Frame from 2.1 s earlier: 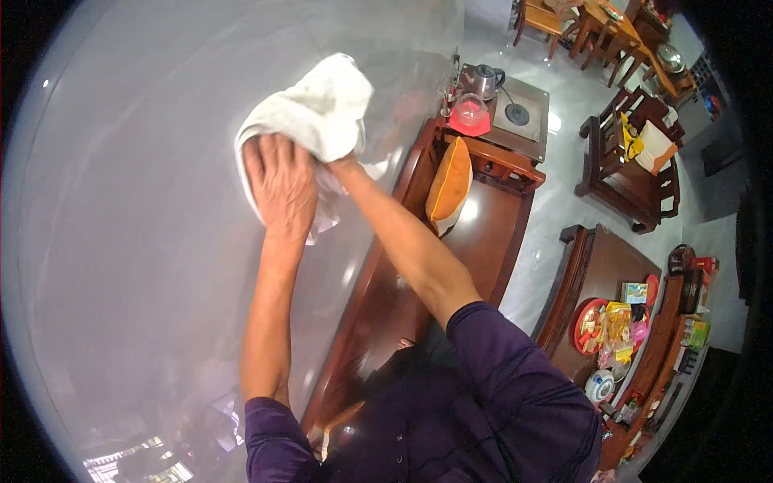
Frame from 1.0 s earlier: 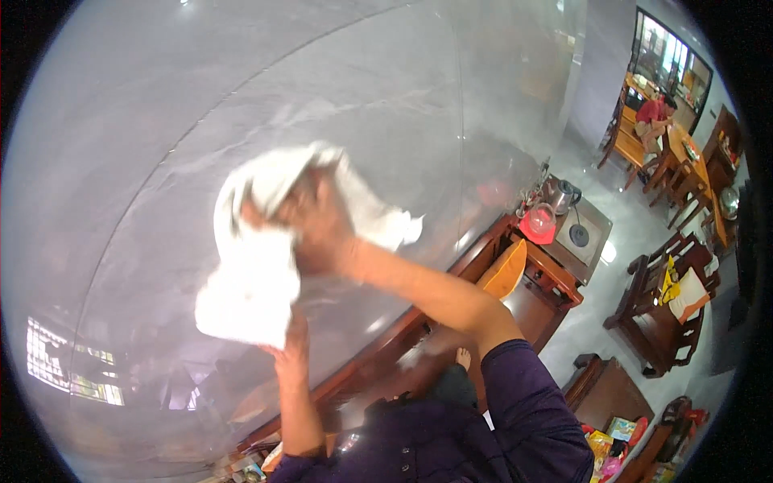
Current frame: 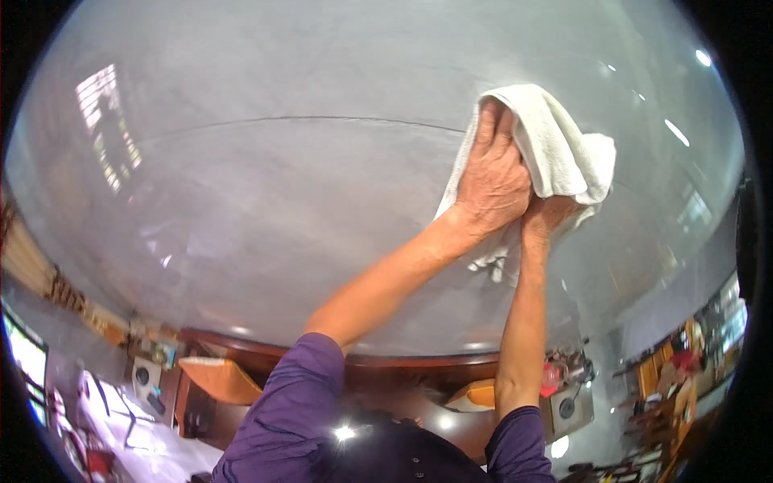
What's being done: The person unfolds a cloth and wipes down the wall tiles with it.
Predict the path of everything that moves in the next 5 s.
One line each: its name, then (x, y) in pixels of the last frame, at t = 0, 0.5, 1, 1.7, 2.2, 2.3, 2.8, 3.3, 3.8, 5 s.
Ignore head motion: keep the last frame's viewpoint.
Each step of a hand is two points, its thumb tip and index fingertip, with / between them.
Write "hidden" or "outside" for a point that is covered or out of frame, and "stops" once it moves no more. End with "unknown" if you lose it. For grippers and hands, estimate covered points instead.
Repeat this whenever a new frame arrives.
white cloth: (537, 157) (246, 173) (563, 162) (517, 298) (578, 280) (562, 304) (482, 340) (576, 310) (566, 302) (655, 211)
left hand: (524, 175)/(528, 130) (238, 205)/(229, 189) (567, 179)/(570, 160) (522, 315)/(532, 298) (564, 287)/(575, 270) (549, 306)/(560, 293) (487, 345)/(498, 335) (574, 314)/(581, 308) (560, 307)/(568, 298) (644, 216)/(653, 197)
right hand: (536, 166)/(565, 151) (221, 190)/(198, 153) (570, 167)/(609, 142) (509, 289)/(527, 277) (553, 267)/(571, 256) (536, 291)/(551, 283) (459, 336)/(471, 332) (541, 308)/(548, 305) (557, 298)/(561, 291) (649, 202)/(668, 197)

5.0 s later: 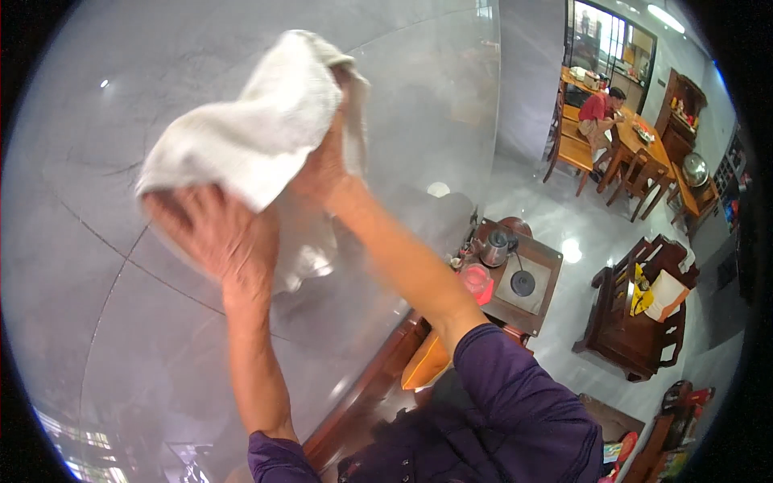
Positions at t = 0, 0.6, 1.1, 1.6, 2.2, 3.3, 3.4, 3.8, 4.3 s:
white cloth: (266, 139) (316, 269) (343, 269) (353, 335) (362, 355) (406, 330) (417, 311) (393, 93) (415, 89)
left hand: (249, 181)/(220, 148) (326, 305)/(290, 290) (343, 303)/(327, 281) (326, 425)/(293, 414) (324, 403)/(337, 383) (375, 366)/(360, 341) (380, 353)/(369, 334) (334, 164)/(328, 137) (382, 74)/(377, 59)
right hand: (247, 142)/(276, 75) (323, 278)/(308, 238) (341, 264)/(330, 251) (351, 335)/(339, 325) (358, 348)/(344, 344) (420, 288)/(410, 284) (423, 269)/(408, 259) (431, 51)/(440, 11) (428, 66)/(442, 53)

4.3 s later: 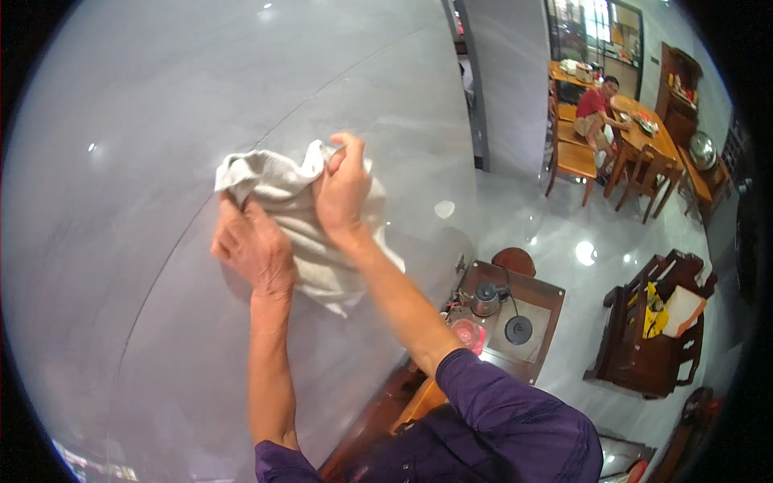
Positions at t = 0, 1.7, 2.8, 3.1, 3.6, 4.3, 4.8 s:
white cloth: (302, 211) (352, 223) (402, 95) (407, 186) (416, 247) (374, 352) (390, 331)
left hand: (254, 211)/(241, 196) (336, 273)/(304, 239) (379, 109)/(365, 55) (380, 207)/(380, 174) (399, 270)/(403, 249) (349, 379)/(353, 359) (368, 349)/(373, 330)
right hand: (326, 161)/(338, 140) (322, 249)/(336, 192) (365, 70)/(402, 39) (382, 180)/(416, 153) (401, 245)/(428, 233) (353, 357)/(381, 336) (369, 325)/(396, 311)

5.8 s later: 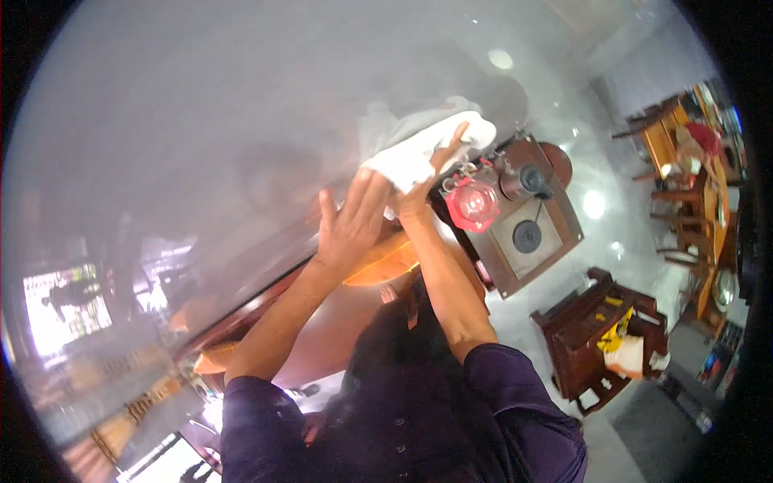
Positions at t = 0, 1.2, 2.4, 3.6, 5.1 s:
white cloth: (423, 155) outside (154, 242) (238, 248) (339, 434)
left hand: (364, 203)/(370, 183) outside (184, 263)/(157, 260) (242, 265)/(228, 266) (364, 446)/(358, 445)

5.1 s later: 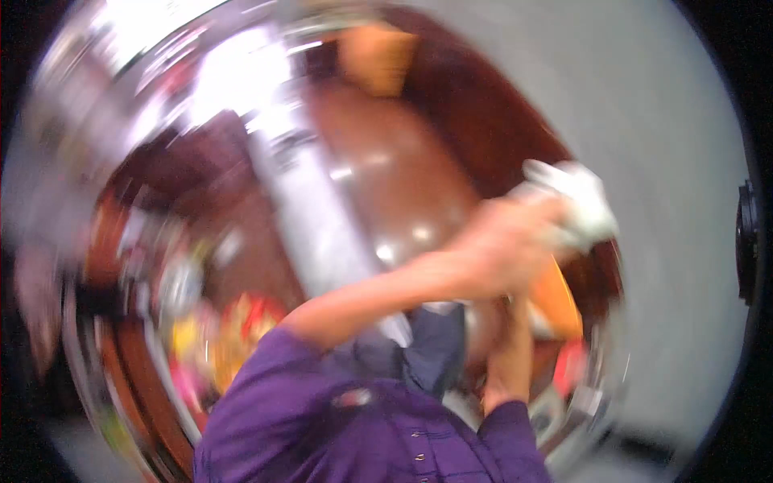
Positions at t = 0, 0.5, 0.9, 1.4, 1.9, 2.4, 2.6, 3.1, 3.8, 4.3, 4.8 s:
white cloth: (565, 205) (538, 375) (568, 443) outside outside hidden (699, 409) hidden hidden hidden (659, 413)
left hand: (549, 253)/(555, 240) (537, 379)/(552, 366) (552, 457)/(568, 452) outside outside unknown
right hand: (487, 232)/(491, 207) (528, 383)/(551, 357) (554, 441)/(570, 434) (571, 474)/(577, 468) (622, 478)/(628, 476) unknown

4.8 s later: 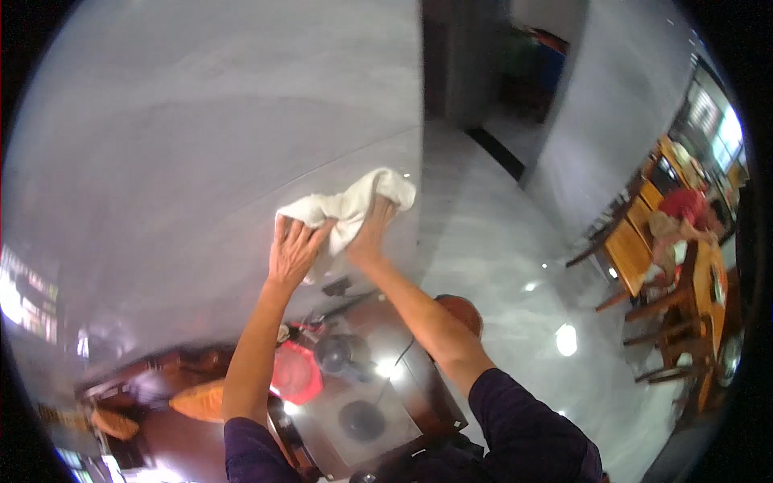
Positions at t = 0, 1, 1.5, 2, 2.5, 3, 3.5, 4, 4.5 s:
white cloth: (347, 211) (206, 246) (196, 313) (301, 216) (386, 218) (395, 230) (393, 252) (289, 270) (262, 286)
left hand: (316, 236)/(330, 213) (215, 264)/(194, 246) (224, 319)/(200, 322) (311, 237)/(307, 211) (390, 234)/(419, 222) (377, 249)/(399, 230) (382, 264)/(402, 254) (261, 296)/(274, 273) (261, 302)/(272, 287)
right hand: (338, 207)/(381, 173) (208, 248)/(180, 230) (186, 327)/(173, 327) (310, 221)/(317, 187) (385, 222)/(414, 212) (389, 229)/(424, 225) (389, 255)/(404, 248) (287, 274)/(321, 259) (274, 295)/(281, 282)

